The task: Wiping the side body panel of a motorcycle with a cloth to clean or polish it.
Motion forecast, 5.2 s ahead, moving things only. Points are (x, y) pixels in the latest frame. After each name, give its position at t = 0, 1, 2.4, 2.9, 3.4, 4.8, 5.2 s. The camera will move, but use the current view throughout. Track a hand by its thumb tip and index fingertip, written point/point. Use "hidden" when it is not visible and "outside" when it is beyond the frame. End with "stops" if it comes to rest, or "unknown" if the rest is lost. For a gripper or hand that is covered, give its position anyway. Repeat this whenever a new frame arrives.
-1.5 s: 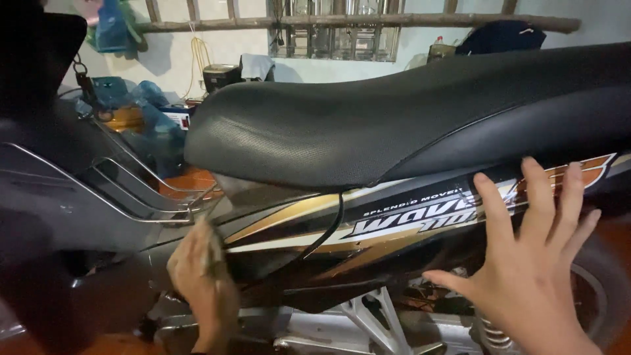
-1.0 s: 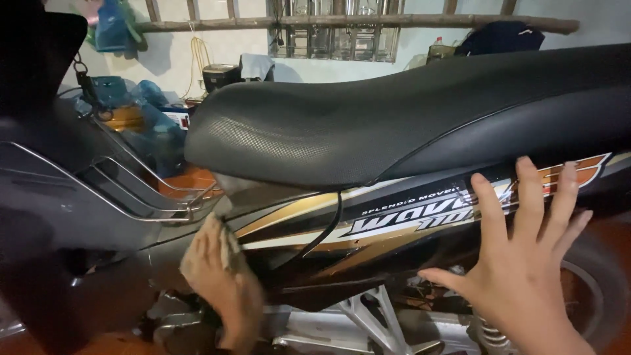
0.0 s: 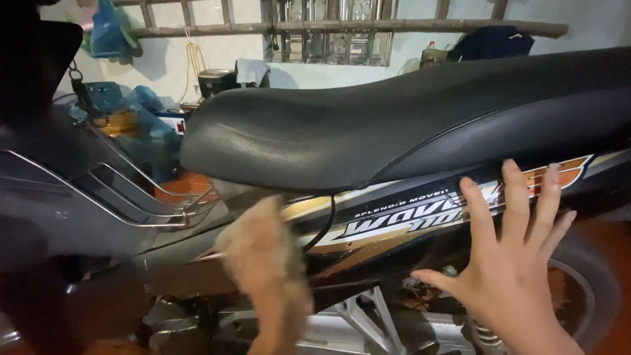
beige cleaning cloth: (259, 242) (279, 260) (306, 243) (308, 243) (285, 250) (298, 244) (309, 240)
left hand: (271, 236)/(284, 244) (309, 280)/(312, 245) (329, 263)/(338, 230) (331, 264)/(345, 219) (303, 263)/(294, 224) (330, 271)/(335, 227) (335, 264)/(346, 223)

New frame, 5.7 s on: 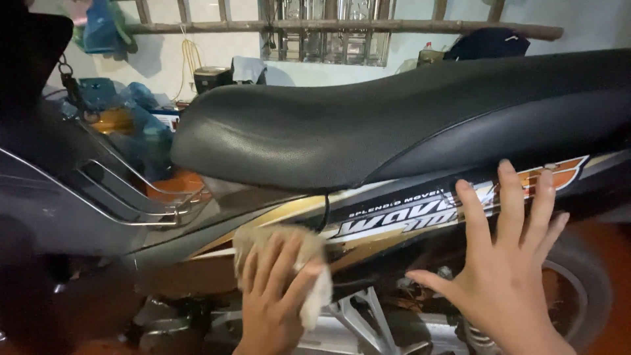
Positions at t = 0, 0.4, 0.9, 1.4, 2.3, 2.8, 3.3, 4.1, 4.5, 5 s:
beige cleaning cloth: (285, 265) (288, 242) (226, 249) (188, 257) (244, 284) (228, 256) (297, 251) (290, 258) (302, 239) (264, 242)
left hand: (304, 279)/(323, 253) (314, 243)/(314, 229) (246, 247)/(247, 229) (206, 235)/(210, 248) (263, 270)/(270, 279) (242, 255)/(244, 237) (323, 279)/(332, 242) (321, 279)/(332, 244) (317, 259)/(336, 217) (270, 230)/(266, 226)

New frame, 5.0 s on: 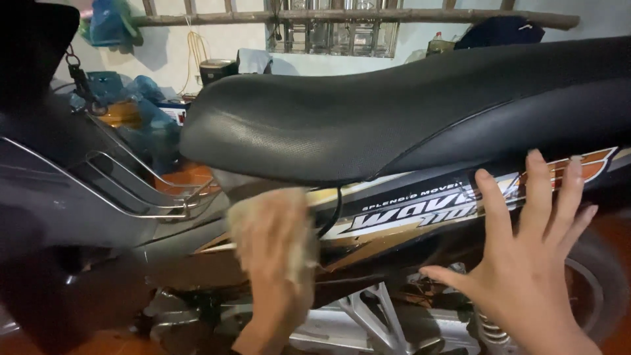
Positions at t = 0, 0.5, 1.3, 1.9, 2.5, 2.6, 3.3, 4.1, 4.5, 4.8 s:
beige cleaning cloth: (274, 236) (263, 238) (225, 242) (311, 241) (290, 265) (320, 236) (297, 268) (216, 253) (199, 254) (301, 241)
left hand: (280, 223)/(275, 218) (280, 255)/(278, 226) (250, 228)/(237, 211) (333, 269)/(339, 225) (321, 283)/(330, 253) (344, 263)/(355, 214) (328, 280)/(332, 249) (238, 252)/(229, 222) (219, 240)/(224, 235) (342, 268)/(332, 211)

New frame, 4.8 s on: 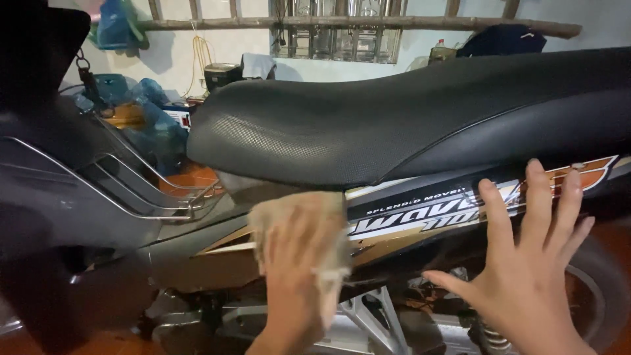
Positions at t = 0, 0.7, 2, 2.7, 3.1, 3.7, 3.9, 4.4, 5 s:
beige cleaning cloth: (301, 243) (288, 273) (221, 256) (309, 244) (256, 241) (306, 260) (303, 259) (317, 240) (270, 245)
left hand: (341, 270)/(331, 213) (312, 284)/(324, 258) (240, 244)/(235, 226) (323, 248)/(330, 232) (265, 217)/(288, 244) (347, 281)/(348, 244) (338, 269)/(347, 246) (341, 255)/(351, 218) (298, 262)/(297, 223)

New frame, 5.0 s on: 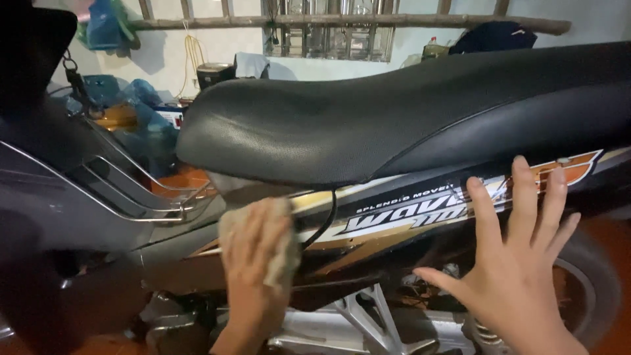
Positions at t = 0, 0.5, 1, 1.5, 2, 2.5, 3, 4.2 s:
beige cleaning cloth: (260, 242) (216, 245) (223, 241) (270, 264) (291, 251) (306, 230) (297, 260) (300, 238)
left hand: (290, 258)/(288, 219) (241, 238)/(251, 242) (248, 222)/(241, 228) (308, 290)/(305, 254) (322, 266)/(331, 231) (327, 248)/(342, 205) (336, 268)/(336, 238) (321, 251)/(328, 212)

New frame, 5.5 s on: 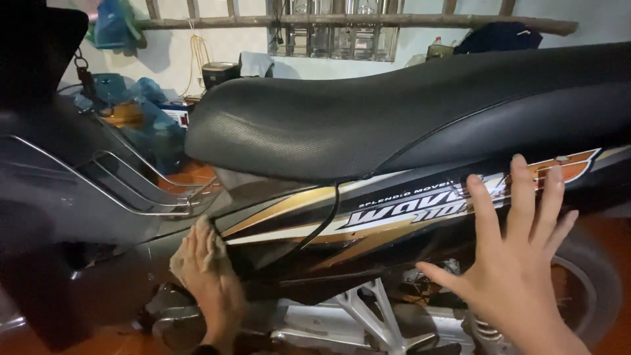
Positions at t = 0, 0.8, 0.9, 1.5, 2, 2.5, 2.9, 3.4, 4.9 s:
beige cleaning cloth: (199, 252) (305, 248) (290, 263) (311, 235) (292, 240) (238, 239) (289, 235) (343, 251) (359, 259)
left hand: (220, 240)/(210, 219) (326, 277)/(340, 231) (317, 285)/(325, 258) (347, 249)/(347, 215) (317, 250)/(322, 224) (259, 233)/(256, 204) (303, 226)/(310, 213) (363, 272)/(388, 235) (374, 290)/(424, 275)
right hand: (423, 277)/(471, 185) (423, 278)/(474, 186) (422, 278)/(473, 188) (423, 279)/(474, 187) (422, 279)/(475, 187) (422, 281)/(474, 187) (426, 281)/(480, 187) (430, 279)/(481, 187) (476, 267)/(502, 187)

